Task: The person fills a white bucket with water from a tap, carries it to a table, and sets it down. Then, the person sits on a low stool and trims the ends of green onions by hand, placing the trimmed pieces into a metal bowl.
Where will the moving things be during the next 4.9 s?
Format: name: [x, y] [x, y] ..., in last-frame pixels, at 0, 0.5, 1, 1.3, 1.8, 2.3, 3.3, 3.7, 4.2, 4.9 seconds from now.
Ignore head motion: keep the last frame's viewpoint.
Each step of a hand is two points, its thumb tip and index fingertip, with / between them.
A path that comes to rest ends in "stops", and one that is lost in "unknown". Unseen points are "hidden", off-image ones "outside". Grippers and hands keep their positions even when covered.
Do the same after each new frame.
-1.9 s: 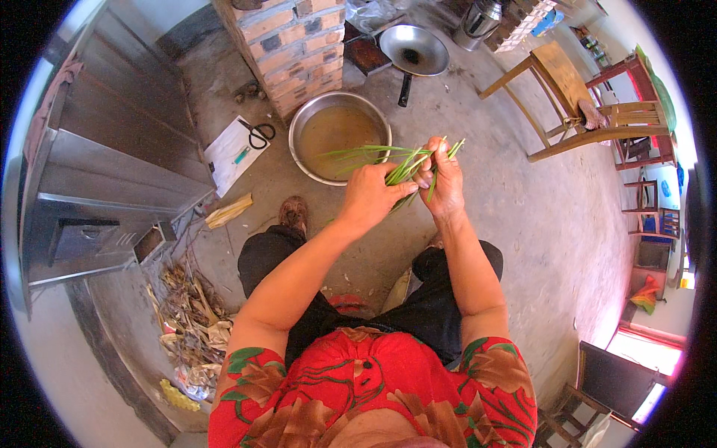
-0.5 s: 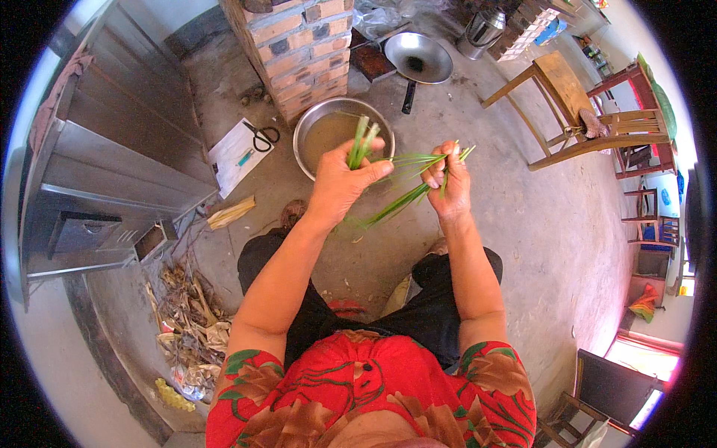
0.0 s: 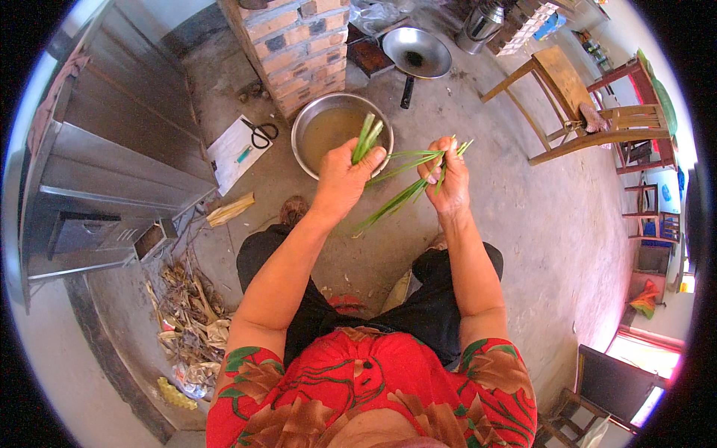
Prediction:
bunch of green onions: [362, 148] [303, 129] [369, 171] [380, 168] [365, 158] [291, 129] [384, 159] [347, 136] [378, 162] [337, 147]
bunch of green onions: [417, 187] [437, 175] [405, 202] [403, 201] [420, 185] [437, 176] [408, 200] [417, 196] [425, 177] [427, 178]
left hand: [381, 150]/[372, 161] [333, 128]/[322, 126] [382, 166]/[385, 170] [392, 175]/[392, 181] [369, 171]/[361, 177] [300, 140]/[294, 145] [407, 172]/[400, 172] [370, 137]/[372, 152] [397, 179]/[397, 181] [351, 159]/[345, 164]
right hand: [459, 141]/[446, 150] [490, 139]/[484, 145] [432, 150]/[417, 154] [407, 165]/[403, 157] [458, 141]/[448, 140] [482, 138]/[474, 137] [418, 158]/[415, 157] [442, 148]/[433, 151] [465, 143]/[454, 145] [477, 141]/[468, 143]

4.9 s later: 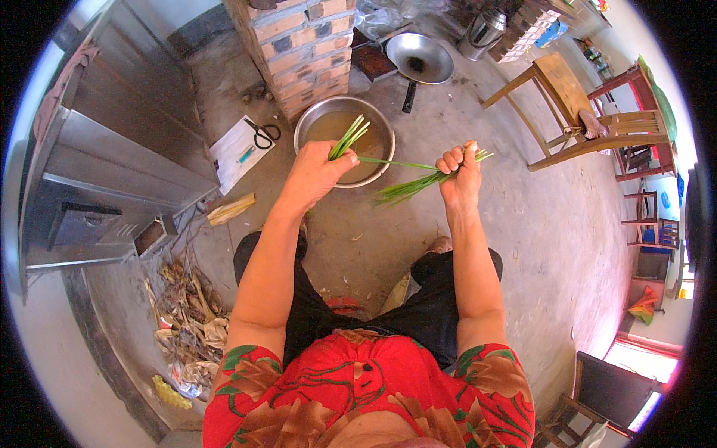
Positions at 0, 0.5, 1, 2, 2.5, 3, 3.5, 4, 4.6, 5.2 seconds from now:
bunch of green onions: [341, 147] [336, 134] [339, 140] [378, 168] [372, 167] [368, 177] [384, 173] [383, 172] [368, 166] [345, 141]
bunch of green onions: [428, 180] [419, 186] [416, 188] [397, 209] [389, 209] [413, 198] [403, 201] [404, 203] [401, 204] [399, 209]
left hand: [354, 159]/[347, 163] [345, 135]/[336, 145] [344, 136]/[334, 143] [383, 173]/[373, 170] [378, 169]/[366, 168] [382, 197]/[370, 167] [394, 187]/[388, 181] [393, 184]/[392, 184] [384, 176]/[383, 182] [357, 147]/[359, 147]
right hand: [477, 144]/[468, 147] [463, 143]/[454, 145] [462, 142]/[451, 144] [383, 178]/[380, 177] [380, 186]/[378, 189] [402, 185]/[401, 173] [401, 172]/[402, 168] [401, 171]/[400, 169] [412, 163]/[403, 162] [399, 174]/[396, 178]

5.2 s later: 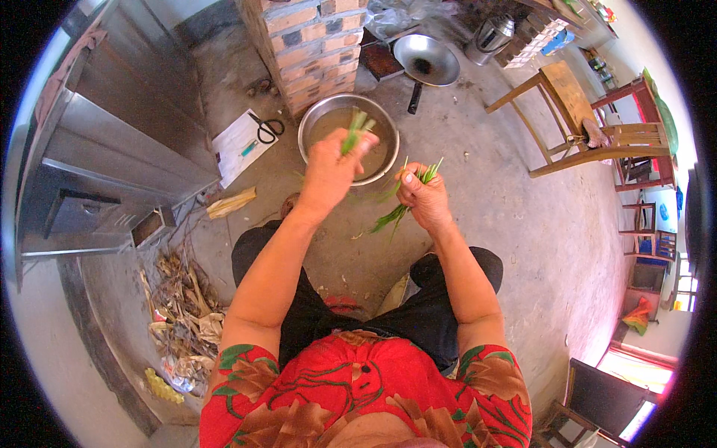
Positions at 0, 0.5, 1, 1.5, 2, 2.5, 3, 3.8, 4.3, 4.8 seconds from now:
bunch of green onions: [352, 138] [377, 165] [337, 133] [369, 162] [358, 147] [365, 157] [366, 164] [327, 144] [302, 127] [356, 172]
bunch of green onions: [403, 208] [399, 211] [397, 215] [393, 219] [395, 215] [401, 209] [404, 203] [433, 182] [423, 187] [436, 180]
left hand: [365, 144]/[366, 145] [386, 173]/[378, 170] [351, 135]/[344, 142] [386, 174]/[385, 175] [369, 149]/[363, 156] [381, 168]/[381, 167] [381, 177]/[373, 183] [334, 154]/[329, 159] [312, 117]/[315, 122] [367, 187]/[356, 180]
right hand: [405, 174]/[401, 177] [395, 178]/[390, 184] [396, 181]/[391, 189] [393, 180]/[388, 188] [397, 177]/[395, 185] [423, 161]/[415, 162] [434, 157]/[425, 156] [474, 146]/[470, 143] [470, 148]/[463, 144] [489, 148]/[485, 145]

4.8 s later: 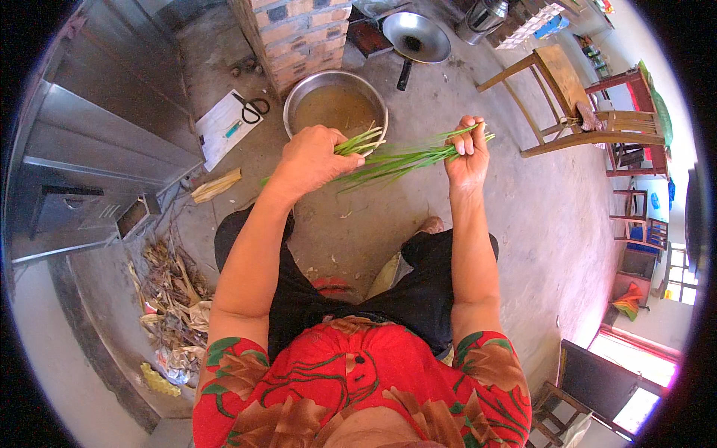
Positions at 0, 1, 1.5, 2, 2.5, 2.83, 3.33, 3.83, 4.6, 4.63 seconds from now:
bunch of green onions: [347, 147] [363, 155] [344, 130] [378, 165] [391, 166] [393, 166] [390, 163] [319, 111] [382, 161] [379, 157]
left hand: [359, 162]/[347, 155] [369, 176]/[366, 165] [366, 144]/[359, 147] [394, 182]/[388, 172] [401, 182]/[392, 166] [404, 181]/[395, 166] [401, 175]/[392, 167] [350, 112]/[347, 126] [387, 178]/[380, 166] [387, 179]/[380, 167]
right hand: [486, 124]/[482, 121] [486, 124]/[482, 122] [479, 123]/[474, 121] [479, 124]/[476, 123] [476, 125]/[470, 123] [475, 126]/[471, 123] [471, 124]/[466, 123] [481, 126]/[476, 125] stops

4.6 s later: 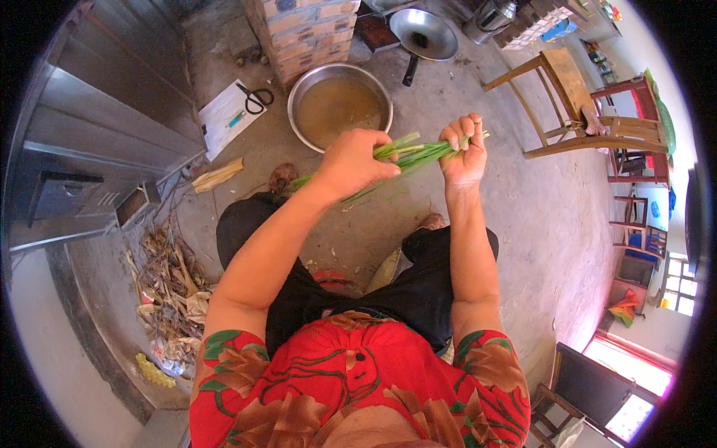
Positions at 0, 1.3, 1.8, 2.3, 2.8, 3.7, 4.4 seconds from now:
bunch of green onions: [384, 151] [377, 135] [380, 132] [374, 132] [371, 135] [293, 89] [360, 129]
bunch of green onions: [432, 152] [413, 169] [399, 176] [403, 174] [408, 171] [422, 162] [393, 180]
left hand: [392, 173]/[385, 162] [396, 143]/[391, 147] [392, 140]/[390, 152] [394, 141]/[389, 145] [394, 143]/[387, 150] [311, 82]/[314, 87] [388, 143]/[378, 143]
right hand: [483, 121]/[479, 121] [451, 122]/[444, 128] [421, 137]/[414, 122] [407, 138]/[407, 138] [421, 131]/[417, 130] [462, 123]/[452, 121] [408, 139]/[399, 122]

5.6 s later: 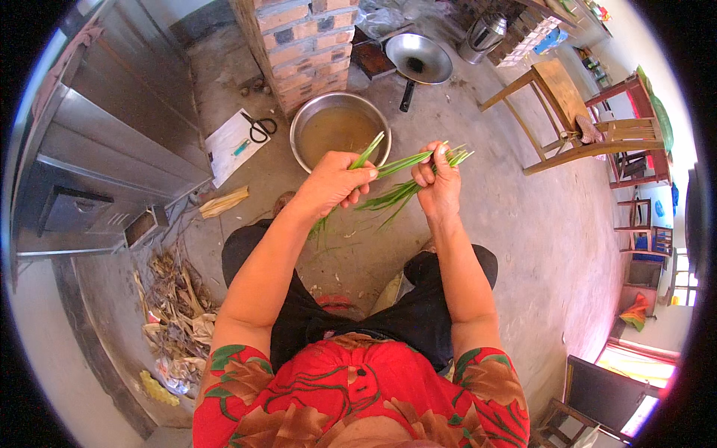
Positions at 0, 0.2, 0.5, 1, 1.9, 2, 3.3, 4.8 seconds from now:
bunch of green onions: [360, 161] [346, 156] [325, 145] [297, 137] [379, 162] [382, 166] [327, 150] [370, 155]
bunch of green onions: [407, 190] [415, 183] [426, 177] [431, 171] [407, 191] [410, 192] [438, 171] [404, 197]
left hand: [376, 173]/[375, 176] [362, 167]/[361, 172] [343, 155]/[340, 161] [313, 146]/[311, 152] [397, 172]/[398, 167] [398, 177]/[399, 177] [346, 167]/[337, 167] [380, 160]/[382, 168]
right hand: [446, 146]/[432, 149] [459, 143]/[447, 144] [476, 142]/[465, 142] [483, 141]/[473, 142] [446, 142]/[433, 148] [451, 142]/[438, 147] [489, 142]/[484, 145] [428, 153]/[426, 152]

